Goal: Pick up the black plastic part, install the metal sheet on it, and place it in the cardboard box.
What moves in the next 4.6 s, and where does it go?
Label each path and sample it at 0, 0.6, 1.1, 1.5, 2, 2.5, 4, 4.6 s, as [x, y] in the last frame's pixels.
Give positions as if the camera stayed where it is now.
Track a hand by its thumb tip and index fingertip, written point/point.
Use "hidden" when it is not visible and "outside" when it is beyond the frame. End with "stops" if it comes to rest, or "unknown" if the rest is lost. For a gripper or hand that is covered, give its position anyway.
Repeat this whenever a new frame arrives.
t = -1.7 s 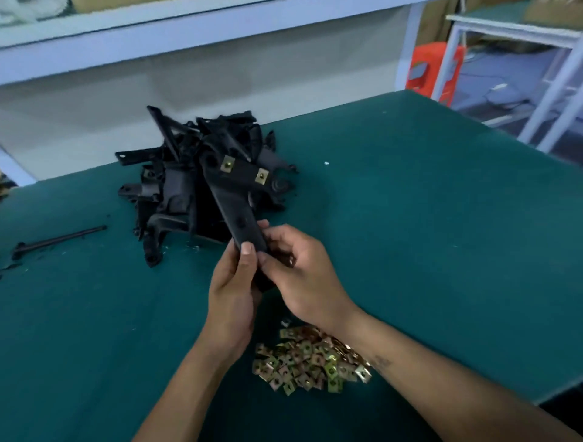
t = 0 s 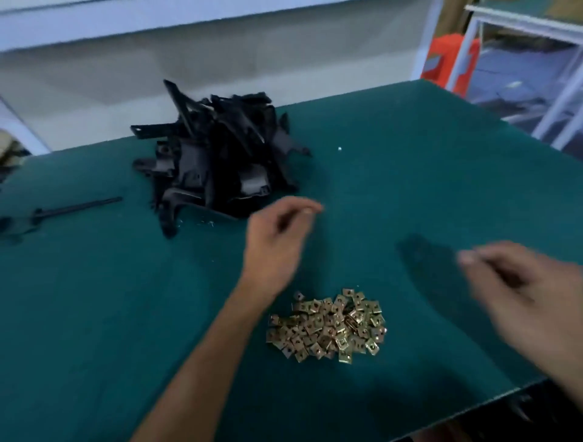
black plastic bracket: [254, 182] [245, 180] [251, 161] [255, 233] [245, 226] [253, 230] [266, 228] [269, 232]
small metal sheet clip: [299, 296] [299, 296] [299, 296] [299, 296] [297, 296] [294, 282] [308, 196] [303, 205]
left hand: [306, 214]/[321, 213] [251, 223]/[262, 225] [250, 216]/[225, 193] [267, 228]/[260, 216] [261, 224]/[238, 246] [272, 227]/[249, 246] [281, 228]/[260, 243] [286, 232]/[261, 248]
right hand: [454, 247]/[455, 267] [264, 179]/[266, 194] [308, 186]/[309, 198] [276, 209]/[291, 248] [298, 296]/[281, 294] [293, 288]/[294, 281] [310, 196]/[309, 195] [304, 207]/[304, 210]

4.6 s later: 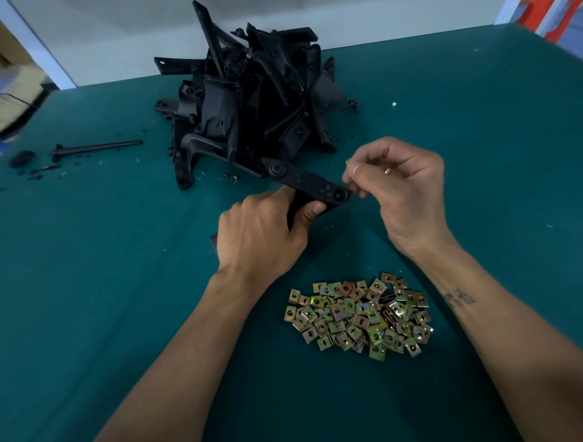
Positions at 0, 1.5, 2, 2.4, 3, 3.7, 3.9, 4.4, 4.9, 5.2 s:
black plastic bracket: [302, 193] [300, 192] [301, 194] [299, 196] [301, 197] [304, 197] [320, 189] [310, 191] stops
small metal sheet clip: [348, 165] [328, 172] [331, 178] [327, 180] [324, 180] [322, 180] [341, 160] [339, 166] [339, 173] [339, 174]
left hand: [321, 196]/[289, 213] [319, 195]/[288, 208] [321, 199]/[290, 212] [324, 202]/[287, 216] [325, 202]/[285, 218] [326, 200]/[289, 213] [336, 198]/[304, 209] [327, 195]/[295, 207] [327, 191]/[298, 209] [326, 195]/[294, 215]
right hand: [349, 168]/[348, 171] [328, 171]/[337, 167] [331, 177]/[339, 175] [328, 178]/[336, 177] [324, 179]/[334, 179] [324, 178]/[336, 182] [343, 165]/[358, 164] [339, 165]/[347, 161] [341, 171]/[347, 172] [339, 170]/[347, 169]

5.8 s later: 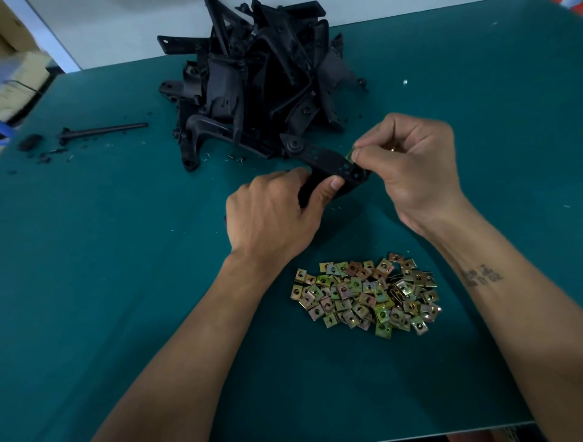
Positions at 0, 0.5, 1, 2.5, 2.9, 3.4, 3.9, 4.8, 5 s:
black plastic bracket: [319, 172] [308, 171] [301, 170] [295, 165] [306, 168] [308, 170] [324, 178] [301, 165] [296, 163]
small metal sheet clip: [351, 156] [336, 163] [325, 167] [318, 158] [331, 171] [331, 176] [351, 192] [327, 162] [321, 159]
left hand: [337, 173]/[301, 196] [324, 172]/[302, 186] [315, 168]/[288, 192] [302, 166]/[282, 189] [312, 170]/[292, 185] [314, 174]/[293, 184] [330, 184]/[307, 190] [311, 168]/[286, 183] [304, 164]/[279, 196]
right hand: [352, 158]/[357, 157] [342, 155]/[352, 169] [330, 154]/[346, 169] [321, 159]/[321, 162] [331, 165]/[336, 170] [332, 174]/[333, 176] [352, 192]/[353, 190] [331, 166]/[347, 174] [324, 188]/[351, 187]

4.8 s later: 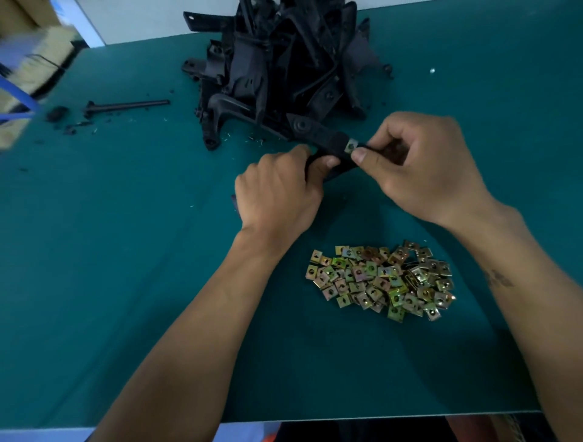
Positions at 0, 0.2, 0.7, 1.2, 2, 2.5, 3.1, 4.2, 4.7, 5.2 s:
black plastic bracket: [324, 148] [319, 145] [312, 133] [322, 137] [340, 152] [353, 162] [348, 165] [356, 172] [353, 170] [332, 145]
small metal sheet clip: [351, 146] [345, 142] [333, 122] [349, 129] [366, 151] [378, 168] [375, 173] [375, 171] [372, 165] [347, 131]
small metal sheet clip: [348, 252] [348, 252] [349, 253] [340, 235] [398, 109] [367, 129] [353, 139] [348, 151] [343, 145] [314, 121]
left hand: [334, 151]/[306, 166] [327, 147]/[299, 178] [319, 137]/[295, 178] [331, 141]/[301, 172] [345, 155]/[316, 175] [357, 164]/[331, 170] [354, 166]/[331, 173] [341, 162]/[322, 176] [340, 157]/[326, 168] [322, 139]/[301, 180]
right hand: [355, 149]/[370, 159] [347, 171]/[374, 172] [342, 263]/[350, 249] [339, 241]/[349, 238] [398, 120]/[393, 99] [368, 128]/[376, 119] [352, 140]/[359, 133] [376, 132]/[352, 159] [385, 126]/[353, 148] [350, 148]/[352, 131]

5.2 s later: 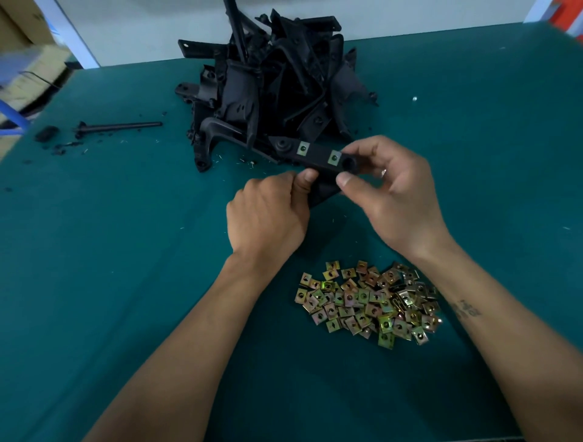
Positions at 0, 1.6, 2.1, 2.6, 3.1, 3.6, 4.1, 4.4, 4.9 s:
black plastic bracket: [321, 171] [304, 160] outside outside hidden hidden hidden hidden hidden
black plastic bracket: [346, 86] [346, 86] [346, 86] [346, 86] [346, 86] [345, 92] [355, 80] [274, 131] [285, 183]
small metal sheet clip: [334, 158] hidden outside hidden hidden hidden hidden hidden hidden
small metal sheet clip: [303, 148] hidden outside hidden hidden hidden hidden hidden hidden
left hand: [311, 165]/[290, 203] [226, 194]/[240, 201] outside outside outside [284, 155]/[300, 164] [321, 164]/[326, 148] [269, 137]/[274, 122] [288, 160]/[292, 142]
right hand: [338, 174]/[339, 159] [381, 184]/[372, 167] outside outside outside [348, 140]/[358, 127] [360, 111]/[357, 131] [308, 179]/[301, 151] [340, 268]/[325, 254]

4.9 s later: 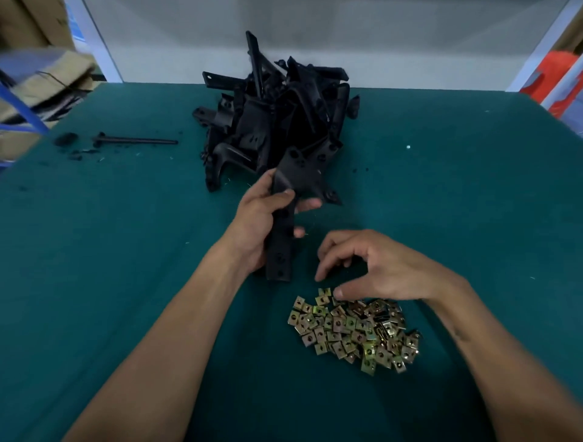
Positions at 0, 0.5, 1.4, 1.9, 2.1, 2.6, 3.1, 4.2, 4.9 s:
black plastic bracket: [286, 210] [295, 221] [291, 221] [291, 216] [290, 215] [302, 220] [310, 221] [303, 224] [305, 222]
small metal sheet clip: [325, 293] [330, 294] [314, 264] [318, 258] [339, 218] [371, 188] [367, 196] [352, 201] [353, 203]
left hand: [293, 192]/[298, 176] [308, 194]/[310, 200] [302, 191]/[305, 195] [298, 186]/[303, 192] [299, 185]/[300, 192] [326, 195]/[316, 200] [340, 200]/[325, 205] [341, 204]/[325, 199] [336, 202]/[332, 198]
right hand: [332, 295]/[319, 280] [329, 293]/[324, 288] [323, 281]/[329, 273] [318, 259]/[322, 258] [341, 225]/[346, 221] [370, 197]/[371, 188] [363, 201]/[369, 188] [357, 202]/[359, 198] [356, 207]/[363, 204]

